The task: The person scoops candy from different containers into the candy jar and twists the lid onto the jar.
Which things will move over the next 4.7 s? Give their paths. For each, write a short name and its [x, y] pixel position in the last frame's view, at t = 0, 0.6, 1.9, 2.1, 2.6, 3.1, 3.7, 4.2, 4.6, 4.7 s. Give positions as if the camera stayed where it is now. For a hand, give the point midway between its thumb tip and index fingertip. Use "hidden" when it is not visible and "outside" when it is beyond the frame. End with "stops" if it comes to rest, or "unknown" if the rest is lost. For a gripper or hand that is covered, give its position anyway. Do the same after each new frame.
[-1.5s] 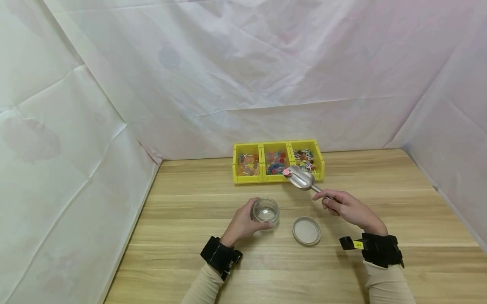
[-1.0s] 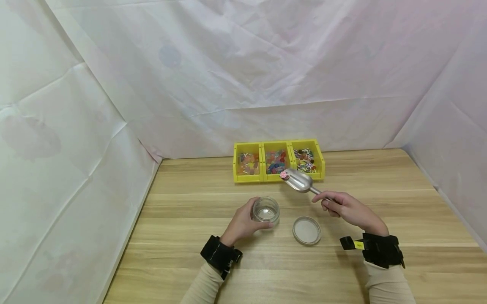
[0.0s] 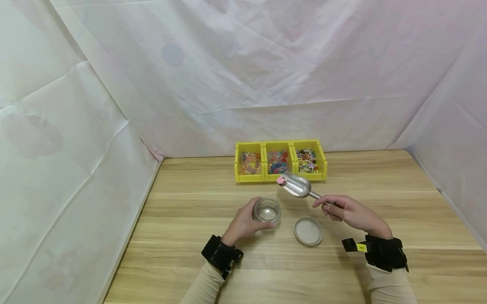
metal scoop: [298, 187] [295, 189] [287, 200] stops
pink swirl lollipop: [281, 182] [279, 184] [270, 198] stops
right hand: [321, 209] [320, 211] [317, 220] stops

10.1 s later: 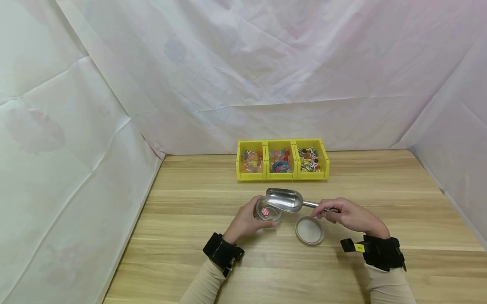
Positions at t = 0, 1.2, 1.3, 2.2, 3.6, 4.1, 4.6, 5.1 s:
metal scoop: [288, 200] [291, 195] [291, 195] [296, 183] [295, 176] [294, 174] [291, 172] [288, 170]
left hand: [272, 212] [263, 200] [262, 198] [248, 191] [240, 172] stops
right hand: [319, 217] [321, 212] [320, 212] [320, 202] [311, 195] [306, 192] [303, 187] [299, 183]

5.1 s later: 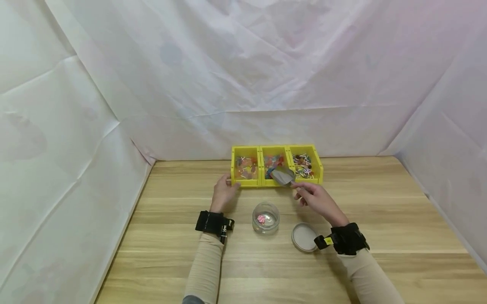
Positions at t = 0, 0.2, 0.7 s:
right hand: [296, 188] [293, 187] [289, 179]

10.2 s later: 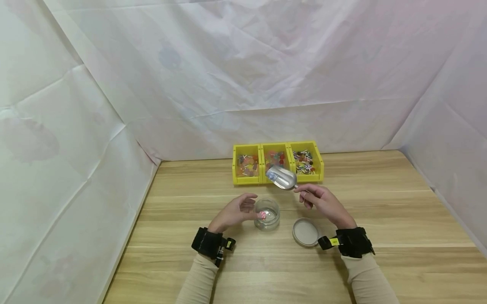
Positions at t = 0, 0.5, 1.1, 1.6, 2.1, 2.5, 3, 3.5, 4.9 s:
metal scoop: [284, 178] [284, 179] [284, 179] [283, 179] [282, 183] [282, 183] [281, 189] [279, 192] [280, 197]
blue wrapped candy: [272, 176] [271, 177] [271, 177] [271, 177] [269, 181] [269, 182] [266, 188] [264, 192] [264, 198]
left hand: [259, 208] [263, 211] [268, 213] stops
right hand: [299, 194] [299, 194] [299, 194] [300, 194] [300, 197] [302, 198] [302, 202] [302, 204] [305, 208]

